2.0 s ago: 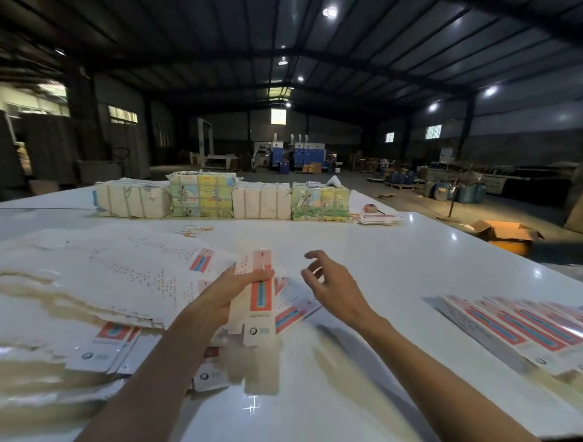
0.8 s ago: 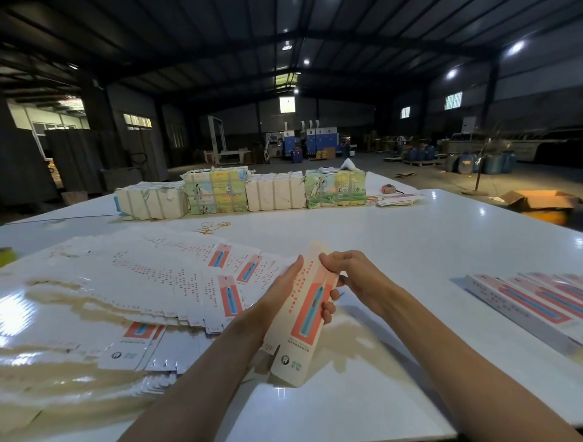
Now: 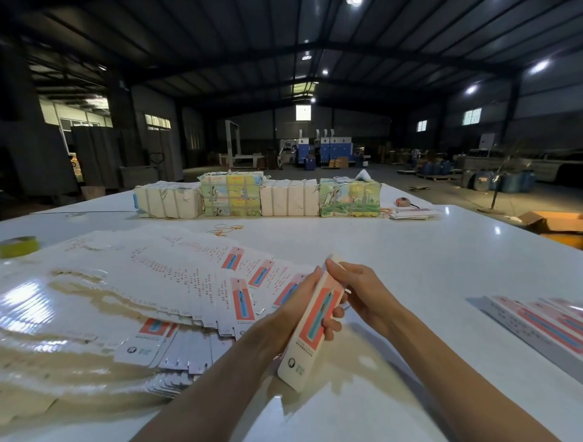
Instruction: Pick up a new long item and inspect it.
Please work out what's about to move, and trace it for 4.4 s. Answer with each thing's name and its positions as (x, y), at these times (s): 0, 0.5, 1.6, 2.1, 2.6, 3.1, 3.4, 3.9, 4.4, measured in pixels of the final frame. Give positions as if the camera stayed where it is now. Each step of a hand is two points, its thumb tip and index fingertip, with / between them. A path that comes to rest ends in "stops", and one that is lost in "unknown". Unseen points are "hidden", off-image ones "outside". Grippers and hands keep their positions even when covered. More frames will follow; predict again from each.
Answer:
long white carton with red and blue print: (314, 324) (326, 312) (318, 312) (314, 301) (304, 318) (304, 321) (305, 323) (303, 323) (301, 327)
left hand: (329, 268)/(335, 300) (313, 260)/(333, 281) (344, 290)/(315, 252) (339, 288)/(320, 250) (343, 301)/(319, 258) (341, 311)/(320, 264) (341, 312)/(324, 262) (340, 301)/(319, 260) (318, 272)/(314, 265)
right hand: (327, 261)/(325, 284) (328, 261)/(335, 250) (328, 271)/(327, 260) (341, 253)/(334, 257) (341, 262)/(330, 260) (334, 268)/(326, 266) (338, 267)/(330, 266) (333, 269)/(323, 268) (328, 276)/(322, 276)

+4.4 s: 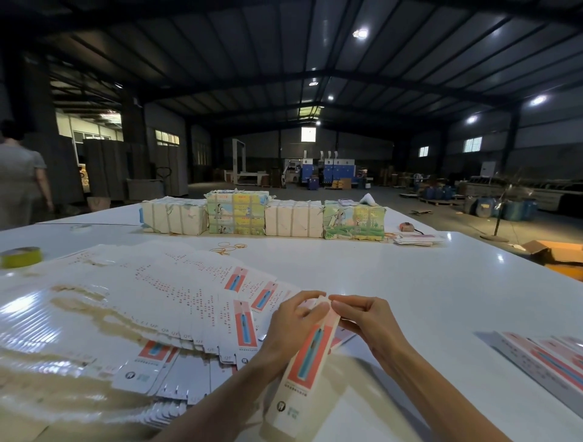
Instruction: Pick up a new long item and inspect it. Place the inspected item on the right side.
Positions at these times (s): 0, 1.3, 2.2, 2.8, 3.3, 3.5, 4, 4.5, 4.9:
long white carton with red and blue print: (308, 360) (319, 356) (499, 358) outside outside stops
long white carton with red and blue print: (343, 336) (343, 336) (343, 336) (319, 351) (317, 345) (317, 347) (329, 365) (331, 363) (331, 352)
left hand: (324, 299)/(320, 292) (305, 297)/(296, 302) (294, 329)/(285, 317) (333, 352)/(315, 309) (332, 329)/(322, 313) (330, 310)/(328, 320) (342, 307)/(347, 332) (348, 318)/(349, 339) (349, 317)/(360, 345)
right hand: (333, 303)/(327, 303) (318, 305)/(326, 307) (481, 354)/(486, 332) (541, 353)/(548, 333) (328, 302)/(328, 286) (329, 307)/(329, 298) (335, 305)/(342, 321) (342, 297)/(338, 319) (347, 292)/(338, 311)

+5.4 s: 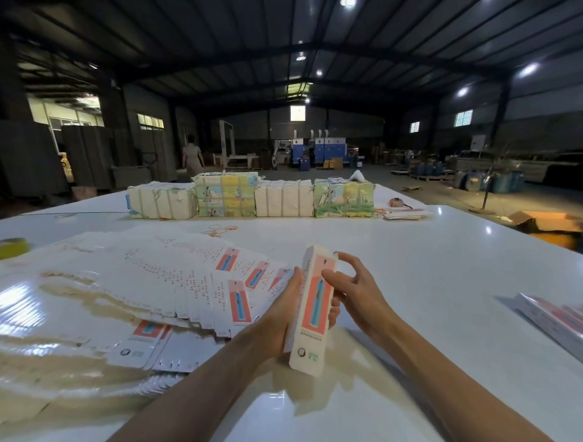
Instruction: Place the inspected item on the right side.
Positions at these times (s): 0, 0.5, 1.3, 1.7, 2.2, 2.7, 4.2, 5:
long white carton with red and blue print: (313, 310) (323, 318) (309, 329) (305, 331) (299, 324) (298, 328) (297, 328) (299, 292)
left hand: (315, 268)/(328, 290) (342, 301)/(315, 254) (337, 304)/(318, 266) (339, 311)/(325, 269) (334, 311)/(316, 264) (333, 316)/(315, 268) (329, 310)/(313, 263) (296, 269)/(283, 260)
right hand: (324, 272)/(331, 259) (324, 273)/(334, 259) (316, 283)/(322, 273) (338, 270)/(335, 268) (338, 262)/(328, 267) (333, 272)/(324, 272) (324, 276)/(323, 272) (303, 317)/(312, 289)

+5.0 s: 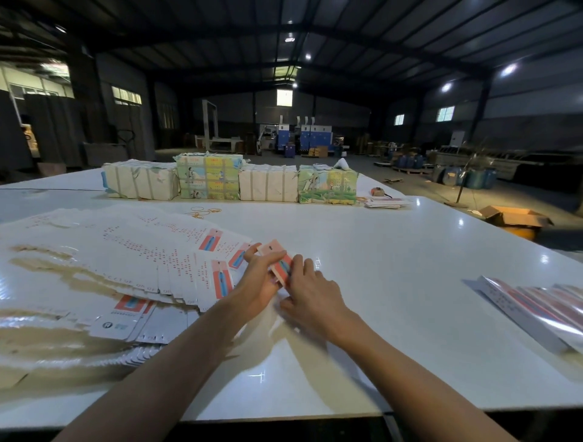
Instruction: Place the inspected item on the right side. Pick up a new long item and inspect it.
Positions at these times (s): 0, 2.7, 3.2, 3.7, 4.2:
long white carton with red and blue print: (282, 269) (506, 294) stops
long white carton with red and blue print: hidden (291, 307) (294, 304) (291, 305) (286, 288)
right hand: (285, 294)/(294, 268) (302, 261)/(311, 265) (312, 251)/(308, 272) (304, 254)/(304, 273) (308, 243)/(305, 241)

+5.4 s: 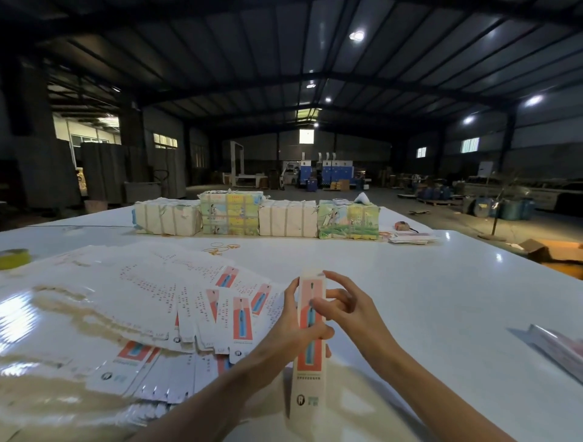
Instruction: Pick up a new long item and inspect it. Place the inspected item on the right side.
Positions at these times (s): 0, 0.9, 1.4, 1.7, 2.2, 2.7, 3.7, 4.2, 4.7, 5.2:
long white carton with red and blue print: (310, 344) (305, 361) (300, 360) (303, 363) (305, 365) (304, 371) (323, 372) (314, 339) (397, 331) (568, 371)
left hand: (335, 326)/(305, 281) (339, 344)/(318, 296) (334, 346)/(321, 296) (339, 350)/(324, 291) (338, 356)/(326, 288) (342, 358)/(329, 294) (313, 306)/(308, 307) (292, 298)/(281, 300) (279, 321)/(259, 320) (305, 334)/(284, 311)
right hand: (316, 294)/(324, 270) (336, 288)/(332, 291) (338, 290)/(323, 293) (334, 292)/(326, 298) (335, 292)/(329, 300) (337, 300)/(333, 306) (325, 304)/(320, 310) (285, 342)/(308, 301) (392, 349)/(398, 320) (566, 369)/(559, 352)

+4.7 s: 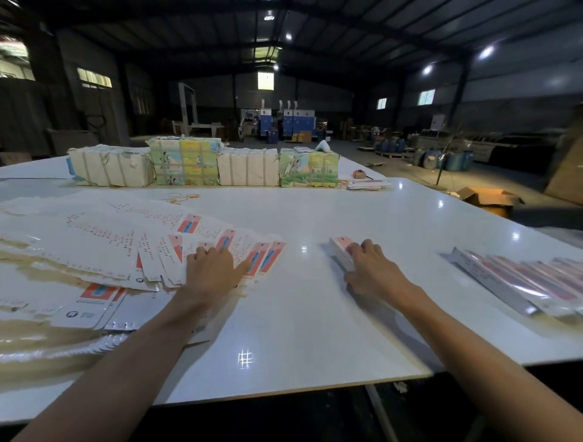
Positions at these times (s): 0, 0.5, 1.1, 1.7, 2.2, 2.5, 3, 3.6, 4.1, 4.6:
long white carton with red and blue print: (351, 258) (475, 276) (488, 276) stops
long white carton with red and blue print: (253, 262) (260, 263) (253, 261) (276, 267) (274, 283) (280, 280) (272, 267) (286, 274) (271, 286) (267, 292)
left hand: (246, 258)/(226, 259) (271, 268)/(250, 250) (264, 262)/(255, 250) (271, 229)/(284, 249) (279, 242)/(294, 263) (283, 238)/(301, 262) (278, 227)/(291, 255) (285, 233)/(269, 216) (296, 270)/(278, 232) (299, 274)/(287, 240)
right hand: (347, 273)/(353, 251) (475, 275)/(473, 264) (348, 239)/(351, 232) (295, 238)/(293, 230) (290, 235)/(296, 253) (298, 227)/(293, 247) (299, 220)/(300, 216) (291, 229)/(295, 216) (281, 241)/(280, 240) (298, 233)/(292, 234)

